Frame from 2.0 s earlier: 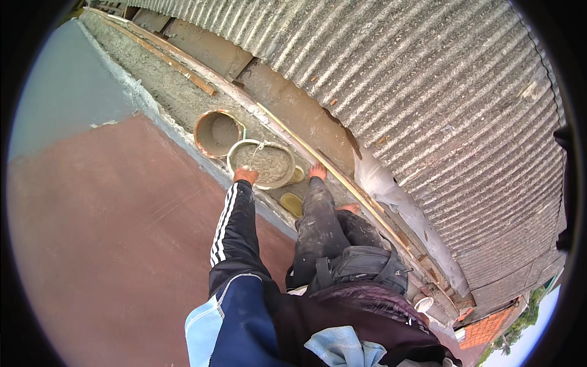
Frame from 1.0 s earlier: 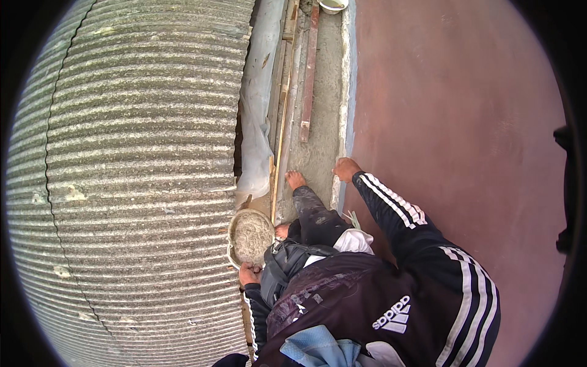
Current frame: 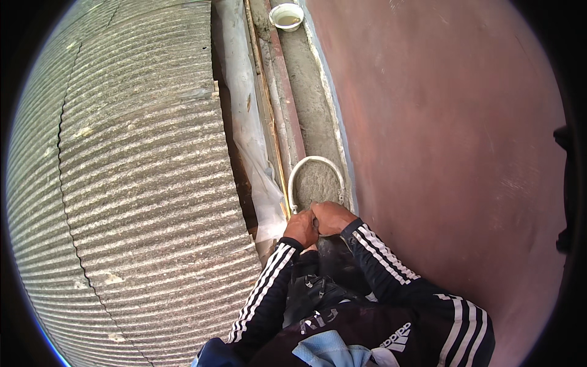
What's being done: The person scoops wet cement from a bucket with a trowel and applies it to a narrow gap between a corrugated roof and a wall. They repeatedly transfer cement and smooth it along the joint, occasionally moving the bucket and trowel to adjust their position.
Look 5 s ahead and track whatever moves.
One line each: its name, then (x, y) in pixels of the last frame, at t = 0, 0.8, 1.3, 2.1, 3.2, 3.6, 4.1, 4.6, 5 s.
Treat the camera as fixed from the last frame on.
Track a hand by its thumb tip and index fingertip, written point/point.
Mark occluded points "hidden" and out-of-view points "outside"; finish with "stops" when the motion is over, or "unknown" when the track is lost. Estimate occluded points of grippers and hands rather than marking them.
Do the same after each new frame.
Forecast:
bucket of wet cement with wire handle: (317, 186) (316, 159) (311, 97) (298, 68) (311, 80) stops
left hand: (316, 223)/(314, 217) (270, 253)/(252, 236) (271, 298)/(263, 290) (274, 305)/(261, 304) (171, 173)/(164, 150) (169, 175)/(164, 152) (173, 174)/(165, 157) (168, 157)/(154, 163) (164, 152)/(158, 161)
right hand: (321, 224)/(320, 216) (329, 174)/(335, 172) (311, 95)/(326, 96) (301, 70)/(311, 72) (287, 108)/(301, 103) (287, 109)/(300, 107) (288, 110)/(302, 105) (289, 112)/(302, 104) (288, 111)/(298, 109)

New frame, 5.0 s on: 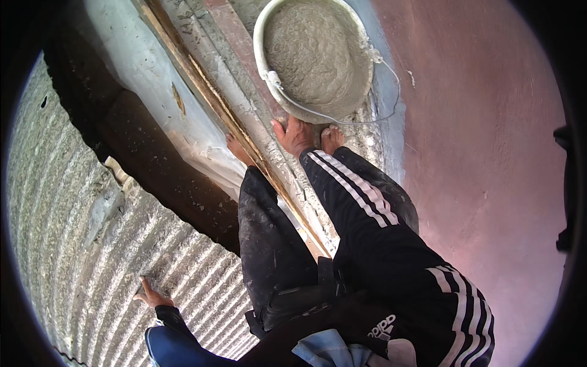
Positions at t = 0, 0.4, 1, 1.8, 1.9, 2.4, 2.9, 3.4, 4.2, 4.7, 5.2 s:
left hand: (139, 282)/(138, 283) (139, 277)/(135, 292) (142, 272)/(124, 279) (173, 35)/(171, 39) (175, 35)/(170, 43) (177, 37)/(167, 47) (178, 37)/(169, 46) (175, 36)/(172, 42) stops
right hand: (274, 123)/(289, 108) (272, 123)/(286, 109) (269, 143)/(279, 140) (300, 53)/(294, 63) (287, 25)/(285, 31) outside outside outside outside outside outside

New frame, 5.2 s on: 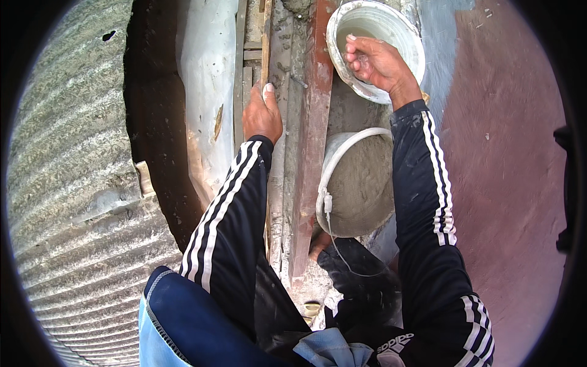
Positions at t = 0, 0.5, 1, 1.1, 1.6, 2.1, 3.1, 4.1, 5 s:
trowel with wooden handle: (402, 91) (402, 91) (402, 91) (402, 91) (402, 91) (402, 91) (389, 83) (353, 199) (373, 216)
left hand: (269, 87)/(259, 86) (269, 86)/(259, 85) (268, 85)/(259, 86) (268, 84)/(261, 88) (267, 84)/(257, 84) (267, 84)/(257, 85) (267, 85)/(257, 83) (325, 213)/(312, 177) (329, 211)/(318, 178)
right hand: (350, 41)/(348, 51) (359, 44)/(356, 44) (345, 52)/(342, 63) (329, 78)/(328, 88) (371, 171)/(369, 166) (350, 30)/(349, 32) (401, 83)/(399, 79) (341, 204)/(342, 202) (370, 238)/(374, 231)

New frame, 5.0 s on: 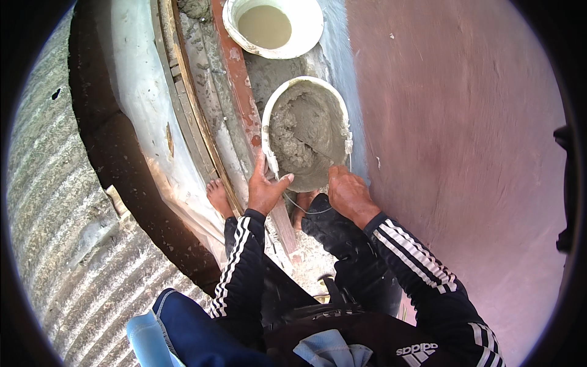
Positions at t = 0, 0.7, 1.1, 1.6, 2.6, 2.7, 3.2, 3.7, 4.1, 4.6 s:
trowel with wooden handle: (326, 158) (297, 158) (305, 163) (319, 159) (192, 53) (190, 53) (197, 40) (271, 103) (313, 150) (304, 143)
left hand: (286, 172)/(265, 146) (275, 167)/(258, 139) stops
right hand: (336, 182)/(337, 175) (286, 176)/(293, 173) (292, 180)/(294, 176) (305, 181)/(306, 173) (210, 54)/(206, 63) (209, 55)/(206, 64) (217, 38)/(212, 48) (308, 136)/(310, 124) (320, 156)/(326, 153) (301, 153)/(303, 156)

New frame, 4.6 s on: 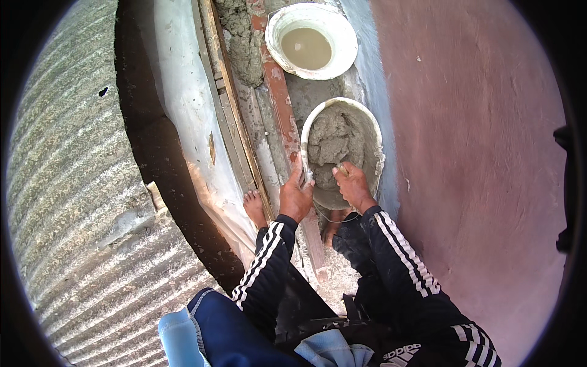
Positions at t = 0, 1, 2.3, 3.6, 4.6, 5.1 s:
trowel with wooden handle: (338, 161) (283, 148) (264, 116) (249, 65) (256, 59) (358, 170)
left hand: (312, 181)/(298, 152) (255, 168)/(239, 159) (255, 166)/(248, 154) (257, 168)/(249, 156) (256, 166)/(248, 155) (235, 113)/(214, 107)
right hand: (336, 172)/(338, 174) (294, 162)/(292, 164) (266, 117)/(267, 122) (259, 51)/(256, 49) (287, 64)/(290, 60) (368, 185)/(370, 181)

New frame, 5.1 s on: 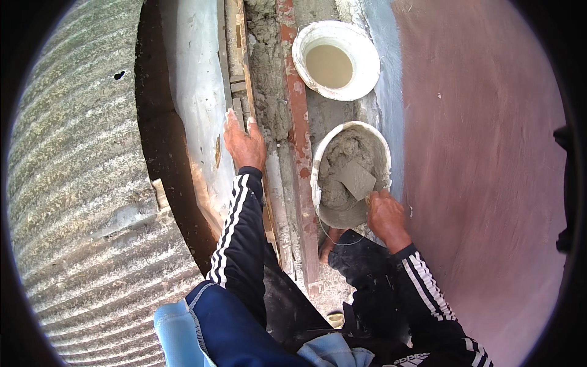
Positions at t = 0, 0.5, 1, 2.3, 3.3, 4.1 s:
trowel with wooden handle: (365, 193) (373, 174) (368, 180) (364, 178) (275, 45) (388, 182)
left hand: (253, 121)/(232, 111) (254, 106)/(242, 95) (323, 162)/(322, 140) (318, 149)/(315, 133) (323, 147)/(316, 133) (321, 146)/(319, 142)
right hand: (373, 208)/(375, 204) (371, 193)/(375, 188) (366, 196)/(369, 193) (351, 196)/(355, 189) (279, 36)/(269, 47) (402, 193)/(404, 186)

